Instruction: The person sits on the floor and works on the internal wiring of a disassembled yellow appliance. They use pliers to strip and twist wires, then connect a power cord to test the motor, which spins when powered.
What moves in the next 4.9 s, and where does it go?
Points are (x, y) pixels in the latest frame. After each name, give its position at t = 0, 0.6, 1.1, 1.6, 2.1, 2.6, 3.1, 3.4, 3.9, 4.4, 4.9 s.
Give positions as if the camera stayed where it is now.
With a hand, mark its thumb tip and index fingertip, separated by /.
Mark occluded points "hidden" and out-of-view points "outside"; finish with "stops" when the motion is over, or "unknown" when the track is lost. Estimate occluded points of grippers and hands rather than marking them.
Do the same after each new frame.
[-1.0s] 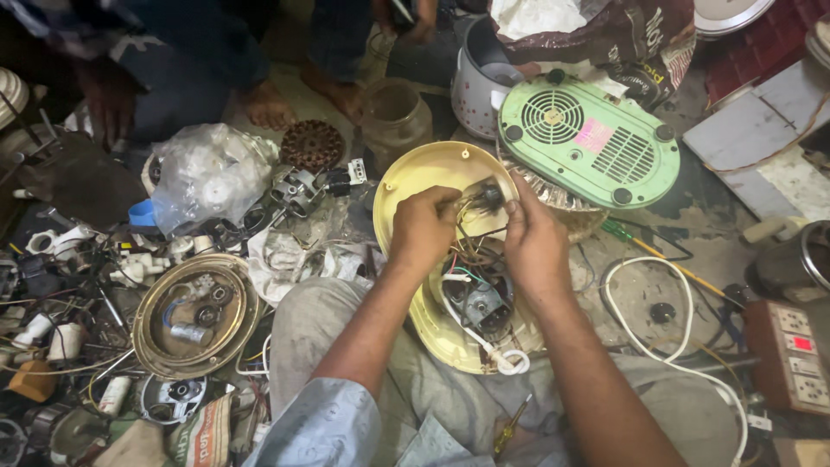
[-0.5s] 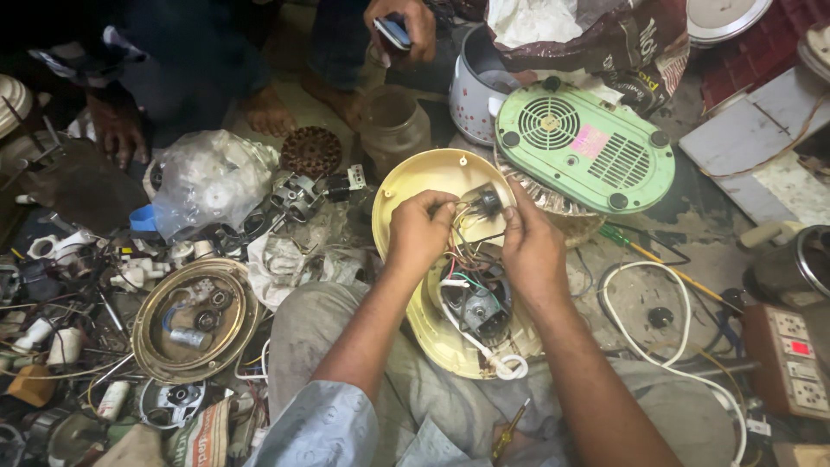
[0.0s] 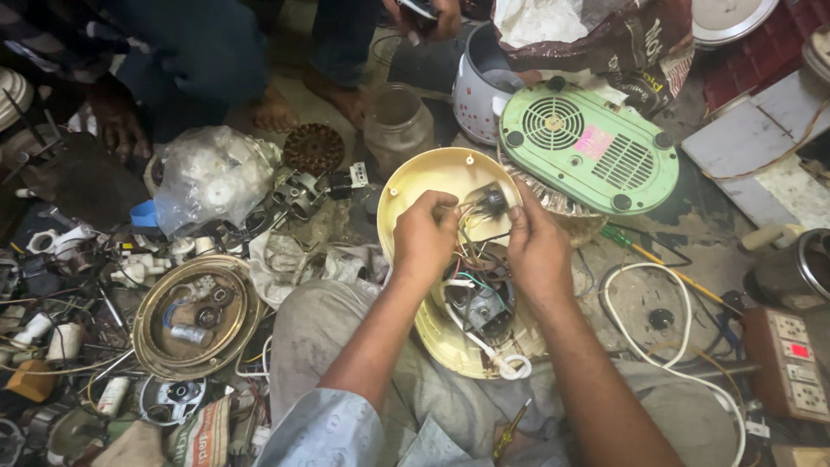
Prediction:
yellow appliance housing with motor and wires: (460, 262) (461, 263) (461, 264) (459, 263) (458, 266) (456, 267) (458, 263) (461, 261) (514, 272) (502, 273) (501, 272)
left hand: (455, 214)/(452, 204) (444, 220)/(447, 204) (461, 226)/(455, 217) (454, 211)/(455, 207) (440, 235)/(440, 218) (440, 225)/(440, 206) (453, 224)/(452, 211) (487, 259)/(479, 221) (558, 344)/(564, 321) (554, 353)/(562, 337) (536, 340)/(542, 318)
right hand: (513, 210)/(519, 179) (514, 212)/(519, 180) (515, 212)/(520, 181) (510, 211)/(515, 177) (509, 212)/(516, 183) (507, 212)/(511, 182) (512, 211)/(516, 181) (513, 208)/(519, 178) (587, 246)/(593, 223) (581, 256)/(583, 236) (581, 270)/(587, 246)

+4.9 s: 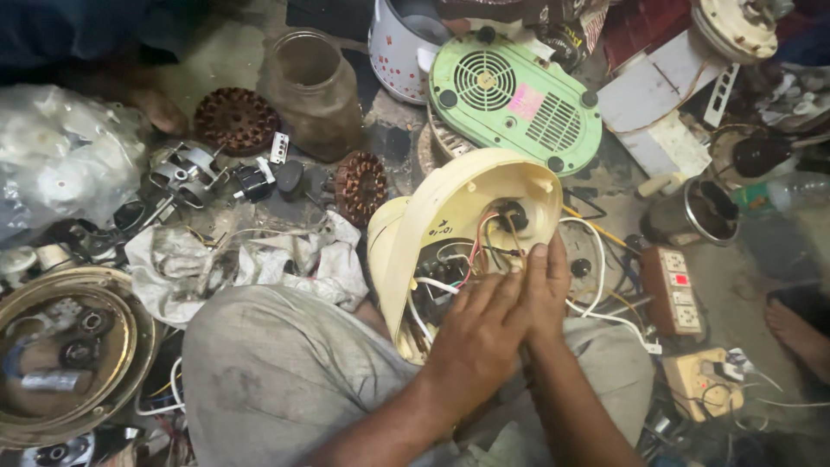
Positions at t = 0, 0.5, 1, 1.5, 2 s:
left hand: (514, 329)/(518, 307) (500, 263)/(480, 219) (472, 250)/(475, 221) (471, 245)/(477, 218) (471, 250)/(482, 214)
right hand: (540, 246)/(540, 219) (523, 282)/(532, 278) (545, 272)/(540, 271) (536, 273)/(539, 260) (503, 284)/(514, 262)

